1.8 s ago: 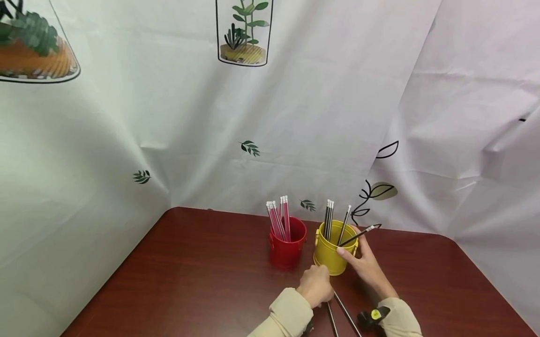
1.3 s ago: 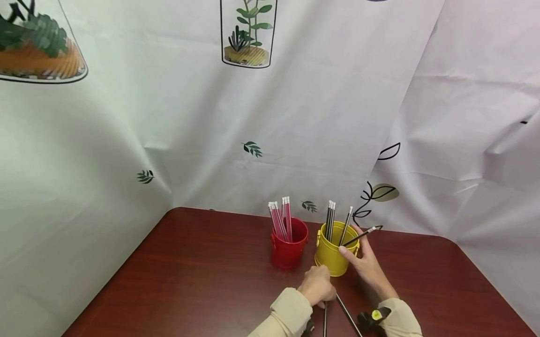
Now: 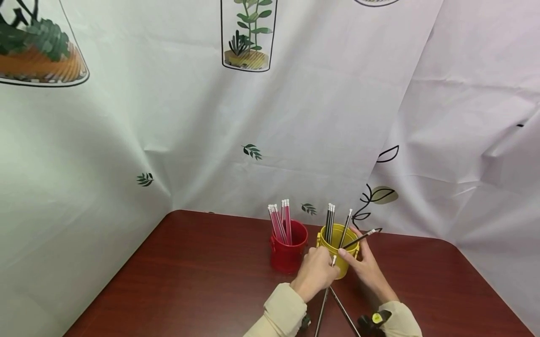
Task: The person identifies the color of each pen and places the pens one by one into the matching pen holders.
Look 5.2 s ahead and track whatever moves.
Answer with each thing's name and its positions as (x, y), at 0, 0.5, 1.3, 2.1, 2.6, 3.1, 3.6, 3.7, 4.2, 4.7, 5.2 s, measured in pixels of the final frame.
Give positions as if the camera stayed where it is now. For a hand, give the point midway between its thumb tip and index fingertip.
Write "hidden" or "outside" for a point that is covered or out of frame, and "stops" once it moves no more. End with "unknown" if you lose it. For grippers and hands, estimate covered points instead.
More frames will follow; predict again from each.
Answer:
black pencil with white eraser: (325, 300) (329, 288) (336, 275) (329, 234) (334, 218) (337, 216) (334, 227) (333, 232) (328, 233) stops
left hand: (330, 274) (336, 257) (342, 250) (333, 213) (338, 196) (341, 195) (337, 208) (335, 212) (328, 226) (322, 234) (336, 270)

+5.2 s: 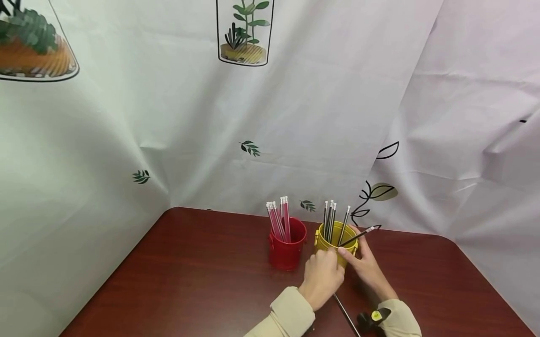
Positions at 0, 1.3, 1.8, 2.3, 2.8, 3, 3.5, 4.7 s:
black pencil with white eraser: (343, 309) (322, 317) (317, 315) (317, 310) (314, 299) (314, 294) (317, 282) (322, 261)
left hand: (335, 268) (328, 294) (325, 292) (325, 285) (323, 277) (321, 271) (321, 255) (325, 246)

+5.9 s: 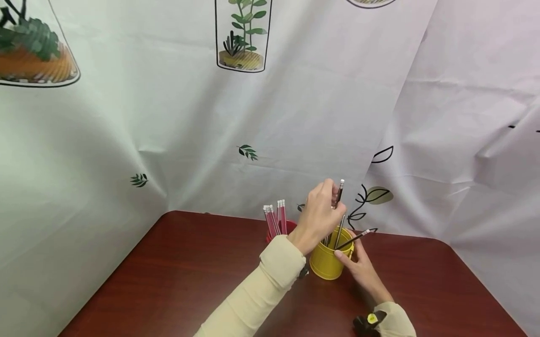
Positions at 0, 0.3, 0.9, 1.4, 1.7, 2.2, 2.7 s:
black pencil with white eraser: (334, 213) (330, 220) (327, 235) (325, 240) (327, 240) (323, 236) (317, 231)
left hand: (336, 202) (333, 207) (326, 227) (325, 236) (326, 237) (321, 235) unknown

